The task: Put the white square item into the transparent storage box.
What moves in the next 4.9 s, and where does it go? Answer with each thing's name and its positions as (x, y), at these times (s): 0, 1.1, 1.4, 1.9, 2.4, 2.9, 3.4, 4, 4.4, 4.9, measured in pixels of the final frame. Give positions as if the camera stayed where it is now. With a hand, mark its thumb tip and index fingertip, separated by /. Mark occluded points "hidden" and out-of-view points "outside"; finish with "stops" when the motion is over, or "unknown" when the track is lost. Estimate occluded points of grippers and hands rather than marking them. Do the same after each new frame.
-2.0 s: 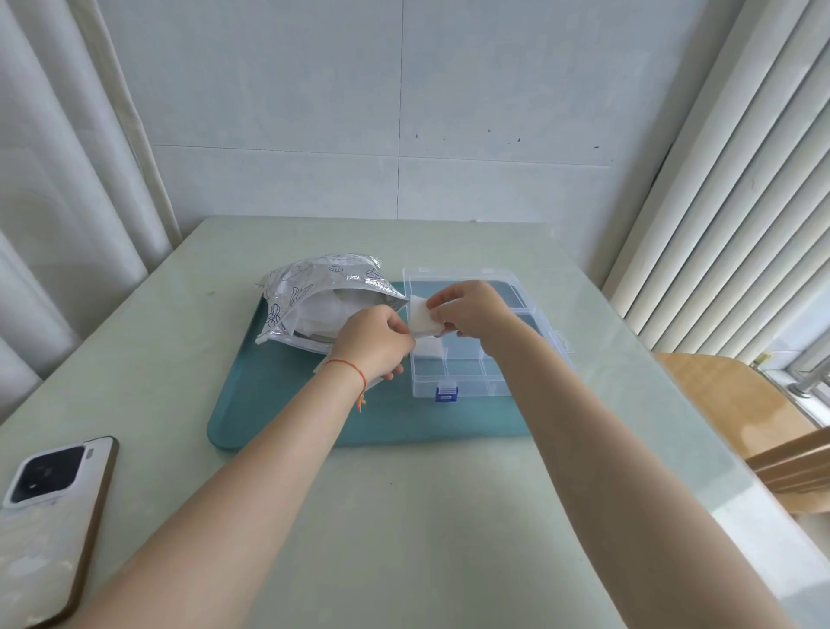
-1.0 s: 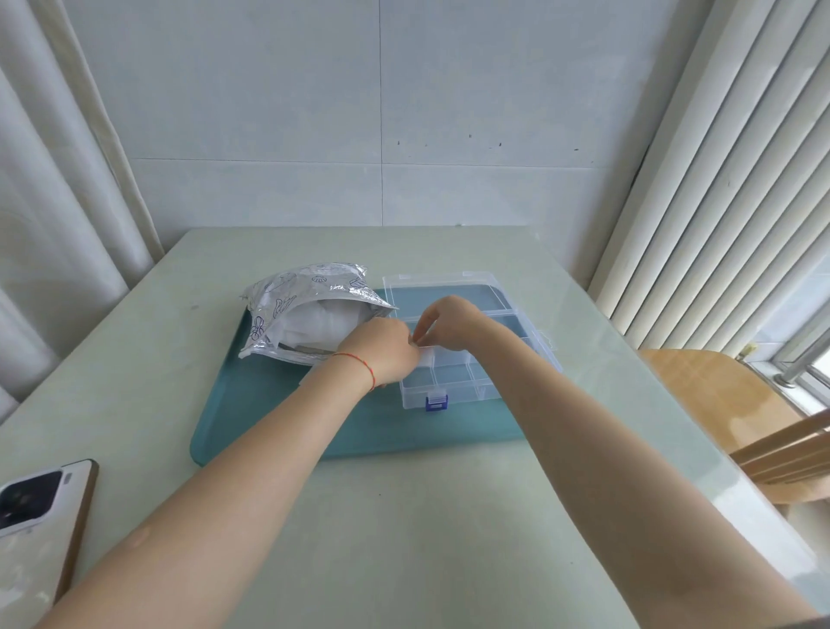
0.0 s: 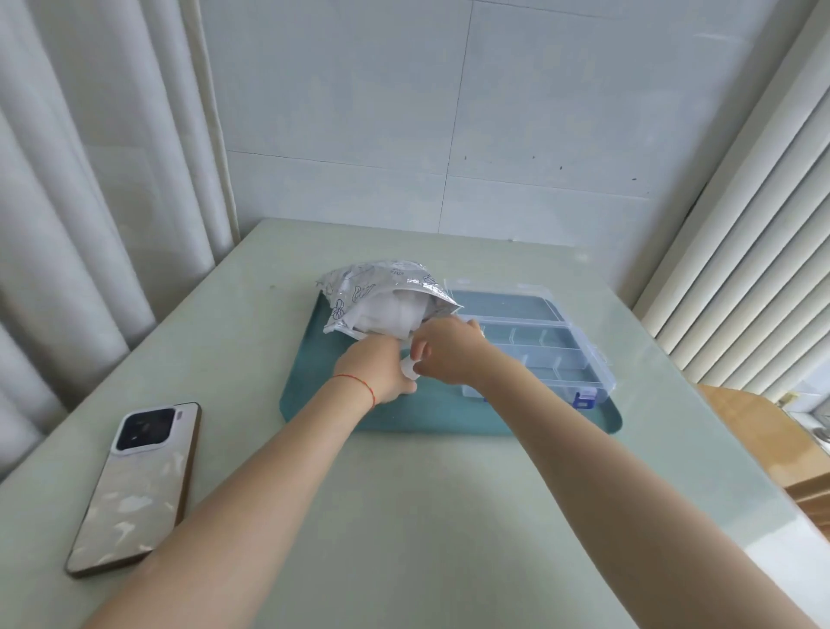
stack of white square pads: (409, 364) (375, 327) (394, 322) (442, 346) (440, 348) (438, 337) (436, 322) (427, 339) (417, 347) (421, 345)
left hand: (409, 383)/(394, 380) (379, 322)/(389, 322) (383, 342)/(394, 333) (438, 341)/(440, 345) (429, 353)/(441, 352) (433, 335)/(443, 336) (411, 318)/(419, 320) (434, 320)/(458, 311) (433, 334)/(450, 324) (441, 326)/(455, 318)
right hand: (419, 359)/(413, 360) (402, 318)/(404, 318) (448, 321)/(443, 318) (462, 330)/(458, 341) (452, 327)/(458, 328) (446, 330)/(455, 328) (457, 314)/(467, 313) (442, 316)/(445, 322) (432, 317)/(430, 307) (405, 368)/(413, 328)

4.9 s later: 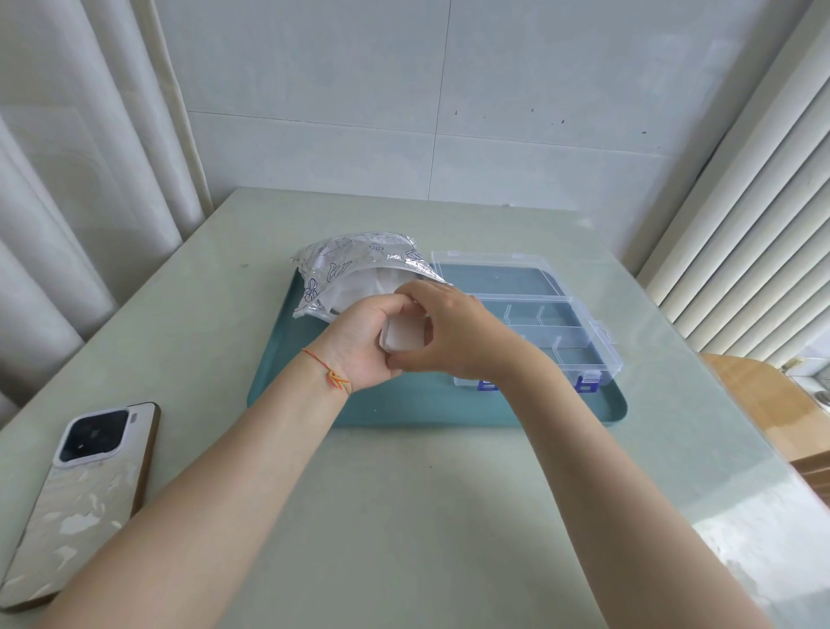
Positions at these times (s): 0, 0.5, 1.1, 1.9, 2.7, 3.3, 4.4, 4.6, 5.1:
stack of white square pads: (403, 331) (397, 332) (403, 331) (487, 274) (474, 329) hidden (465, 332) stops
stack of white square pads: hidden hidden hidden hidden hidden hidden (414, 305) (440, 294) (433, 300)
left hand: (426, 309)/(441, 299) (427, 309)/(433, 298) (436, 309)/(435, 303) (471, 274)/(466, 276) (456, 315)/(456, 317) (346, 275)/(350, 260) (372, 269)/(379, 273) (427, 285)/(430, 290) (421, 313)/(432, 300)
right hand: (385, 358)/(394, 311) (384, 358)/(389, 295) (389, 359)/(399, 299) (495, 269)/(502, 253) (467, 313)/(468, 308) (419, 292)/(417, 306) (424, 301)/(431, 314) (447, 288)/(446, 303) (453, 283)/(451, 302)

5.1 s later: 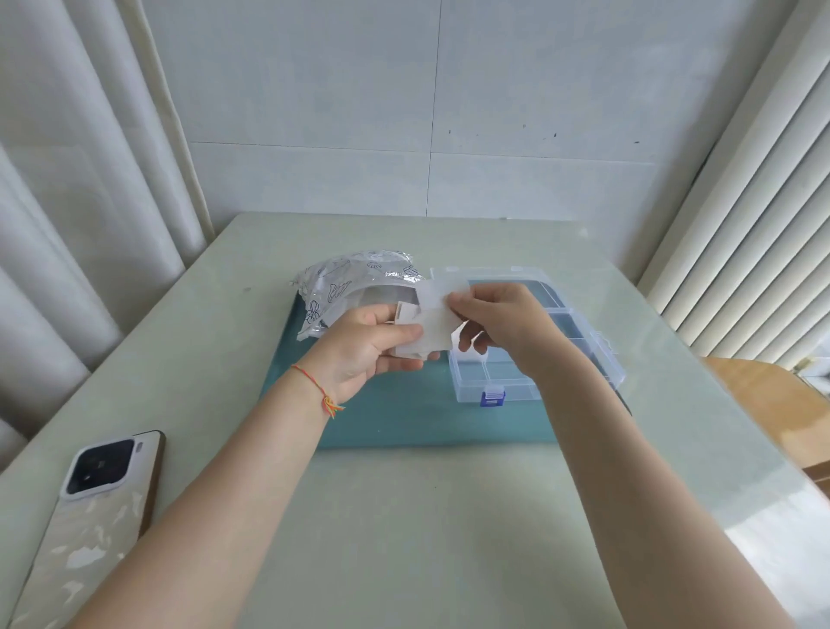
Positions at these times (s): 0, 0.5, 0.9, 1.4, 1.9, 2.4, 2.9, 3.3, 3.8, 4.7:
stack of white square pads: (432, 318) (410, 310) (406, 303) (405, 307) (413, 316) (423, 309) (422, 329) (408, 329) (405, 330) (399, 350)
left hand: (420, 331)/(431, 318) (393, 297)/(423, 294) (394, 295)/(416, 289) (380, 300)/(390, 294) (403, 307)/(422, 300) (400, 318)/(425, 304) (410, 314)/(437, 319) (415, 326)/(431, 321) (419, 325)/(439, 311) (432, 332)/(428, 326)
right hand: (451, 301)/(449, 319) (429, 313)/(444, 316) (425, 302)/(438, 305) (437, 297)/(446, 304) (432, 303)/(442, 308) (443, 294)/(444, 288) (433, 308)/(435, 306) (411, 321)/(421, 289) (388, 363)/(404, 306) (382, 381)/(396, 316)

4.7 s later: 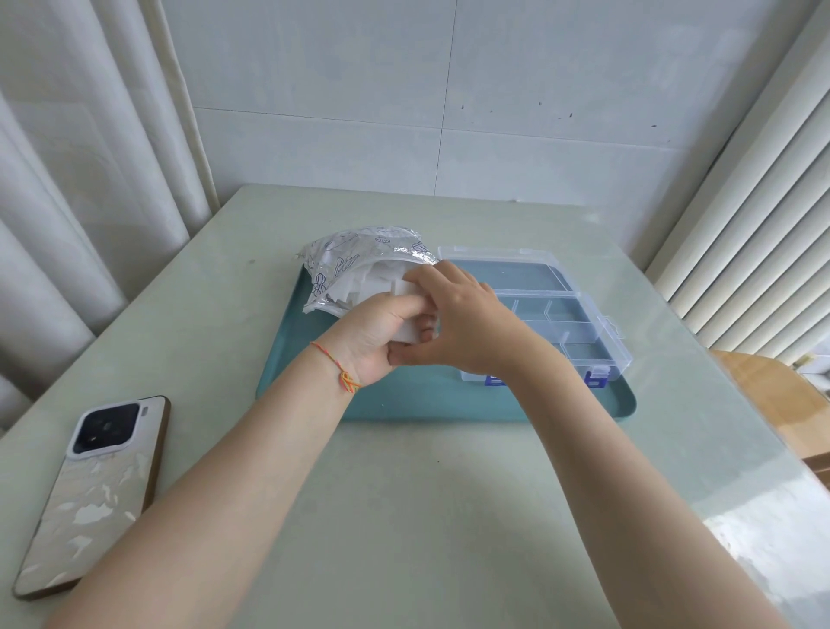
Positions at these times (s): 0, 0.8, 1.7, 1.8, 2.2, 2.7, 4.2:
stack of white square pads: (407, 326) (471, 270) (479, 319) (479, 317) (473, 325) stops
left hand: (441, 309)/(437, 302) (463, 279)/(458, 285) (461, 316)/(466, 321) (463, 315)/(465, 321) (399, 270)/(406, 265) (343, 269)/(359, 258) (414, 259)/(426, 267)
right hand: (389, 356)/(404, 292) (482, 276)/(498, 262) (496, 309)/(481, 320) (496, 308)/(484, 317) (481, 280)/(458, 284) (394, 295)/(409, 284) (437, 302)/(445, 313)

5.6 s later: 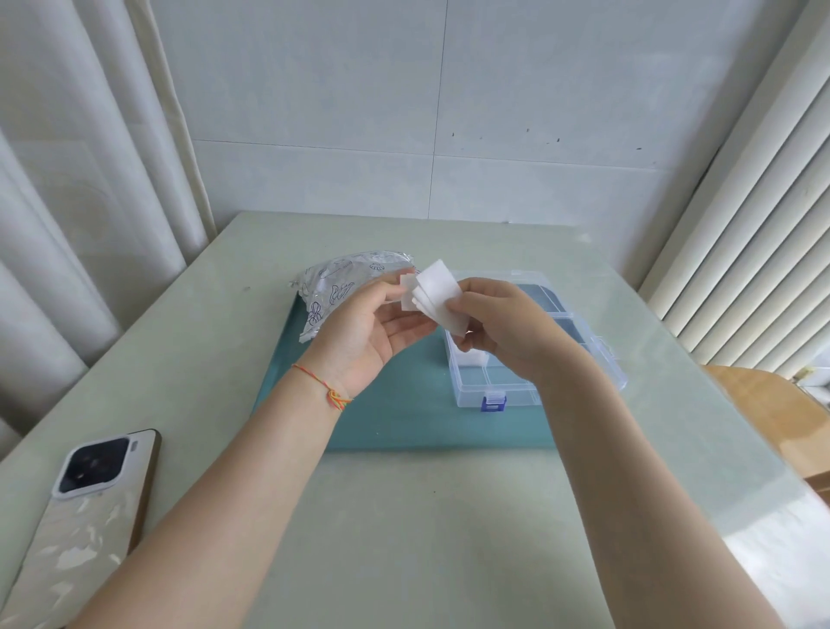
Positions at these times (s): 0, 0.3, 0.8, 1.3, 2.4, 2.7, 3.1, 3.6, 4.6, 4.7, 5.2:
stack of white square pads: (434, 296) (434, 304) (428, 303) (427, 314) (404, 351) (407, 348) (415, 341) (427, 331) (467, 335) stops
left hand: (406, 291)/(422, 275) (405, 288)/(426, 287) (398, 297)/(405, 283) (401, 297)/(424, 294) (434, 324)/(444, 316) (436, 326)/(445, 321) (446, 331)/(451, 325) (464, 357)/(473, 331) (444, 339)/(453, 335) (444, 339)/(455, 333) (441, 324)/(453, 321)
right hand: (452, 306)/(440, 311) (453, 311)/(437, 321) (453, 306)/(443, 299) (440, 308)/(454, 308) (395, 383)/(400, 320) (392, 371)/(407, 326) (398, 364)/(400, 305) (441, 318)/(434, 316) (481, 327)/(470, 325) (475, 332)/(467, 330) (486, 318)/(478, 326)

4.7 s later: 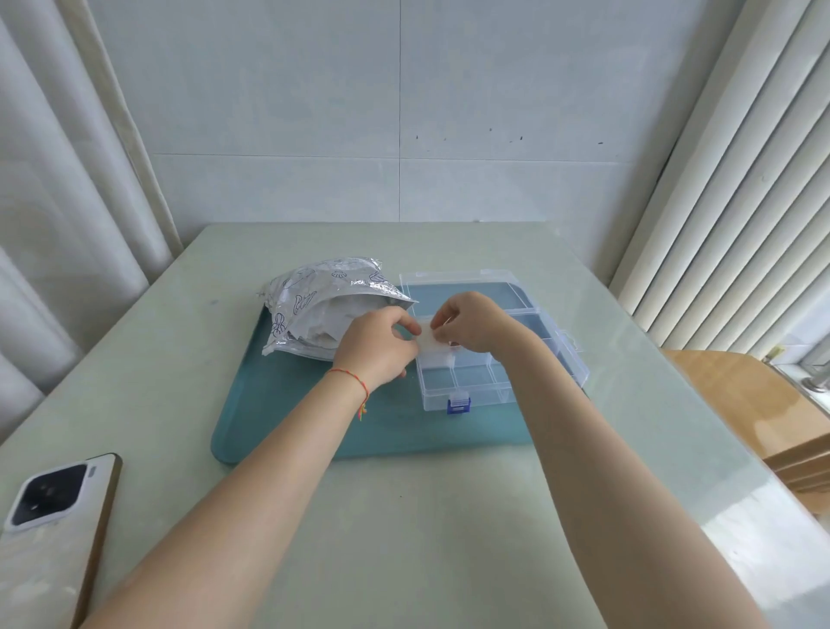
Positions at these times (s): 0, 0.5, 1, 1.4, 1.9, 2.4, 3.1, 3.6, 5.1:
stack of white square pads: hidden hidden hidden hidden (358, 323) (416, 365) (448, 335) (419, 353) (384, 314)
left hand: (409, 342)/(419, 335) (404, 328)/(418, 324) (292, 321)/(306, 287) (299, 317)/(315, 281) (305, 321)/(318, 295) (406, 321)/(403, 319) (390, 322)/(397, 315) (400, 334)/(411, 323) (372, 308)/(367, 292)
right hand: (441, 333)/(434, 331) (450, 319)/(444, 327) (356, 321)/(373, 290) (351, 292)/(350, 307) (368, 315)/(374, 316) (414, 349)/(408, 342) (442, 317)/(433, 328) (409, 347)/(412, 352) (406, 298)/(417, 308)

